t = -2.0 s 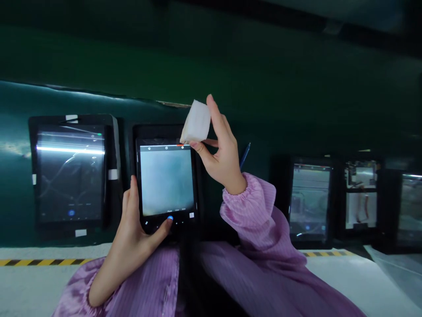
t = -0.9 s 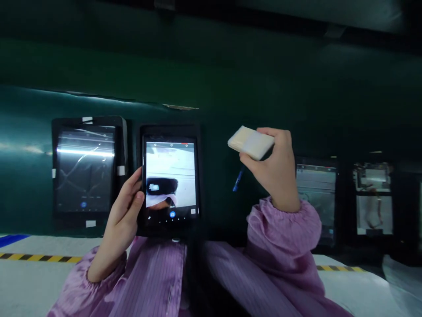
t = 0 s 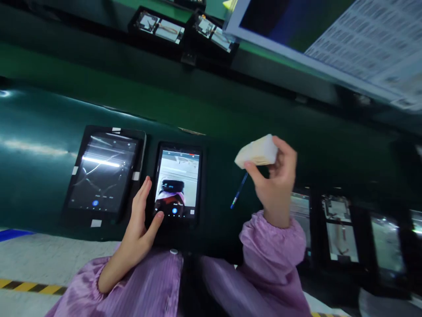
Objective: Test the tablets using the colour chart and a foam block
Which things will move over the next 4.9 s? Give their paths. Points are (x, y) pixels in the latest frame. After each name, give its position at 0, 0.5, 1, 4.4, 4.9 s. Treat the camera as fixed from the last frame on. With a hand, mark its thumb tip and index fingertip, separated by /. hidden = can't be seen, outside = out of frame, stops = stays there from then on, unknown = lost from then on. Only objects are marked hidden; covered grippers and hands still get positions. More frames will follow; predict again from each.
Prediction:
white foam block: (256, 152) (208, 143) (205, 139) (202, 155) (202, 155)
opened tablet with orange ribbon cable in black tray: (340, 228) (340, 228) (340, 228) (340, 228) (334, 236)
left hand: (160, 210)/(149, 182) (170, 211)/(153, 183) (170, 211)/(157, 182) unknown
right hand: (243, 161)/(271, 137) (205, 154)/(213, 130) (201, 150)/(206, 130) (340, 265)/(346, 261) (341, 270)/(340, 271)

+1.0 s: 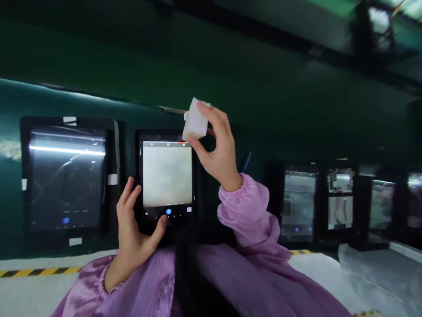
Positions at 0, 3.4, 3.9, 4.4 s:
white foam block: (196, 120) (194, 142) stops
yellow paper sheet: hidden (327, 196) (327, 202) (336, 198)
opened tablet with orange ribbon cable in black tray: (340, 199) (340, 199) (335, 207) (400, 228)
right hand: (192, 137)/(195, 108) (343, 238)/(348, 233) (339, 237)/(337, 238) (398, 270)/(384, 257)

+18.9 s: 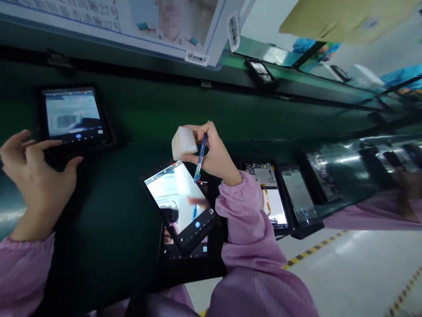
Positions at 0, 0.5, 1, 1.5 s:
black tablet with lit screen: (75, 117) (118, 124) stops

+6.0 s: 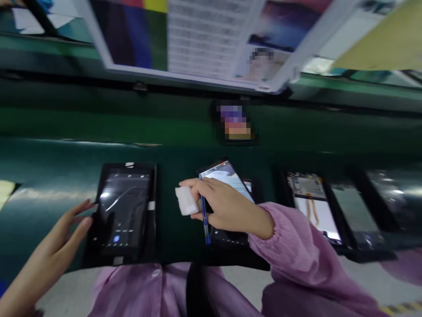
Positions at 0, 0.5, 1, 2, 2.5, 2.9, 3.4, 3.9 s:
white foam block: (187, 200) (180, 195) (175, 191) stops
blue pen: (205, 216) (160, 208) (133, 216) (73, 183) stops
black tablet with wrinkled screen film: (123, 211) (123, 211) (123, 211) (130, 205) (122, 210) (70, 121) (91, 85) (125, 93)
left hand: (89, 216)/(89, 202) (129, 251)/(136, 226) (106, 256)/(120, 250) (92, 223)/(95, 198) unknown
right hand: (195, 210)/(199, 199) (145, 203)/(138, 194) (104, 216)/(96, 210) (134, 213)/(153, 184) (134, 188)/(141, 189) (111, 132)/(122, 116) unknown

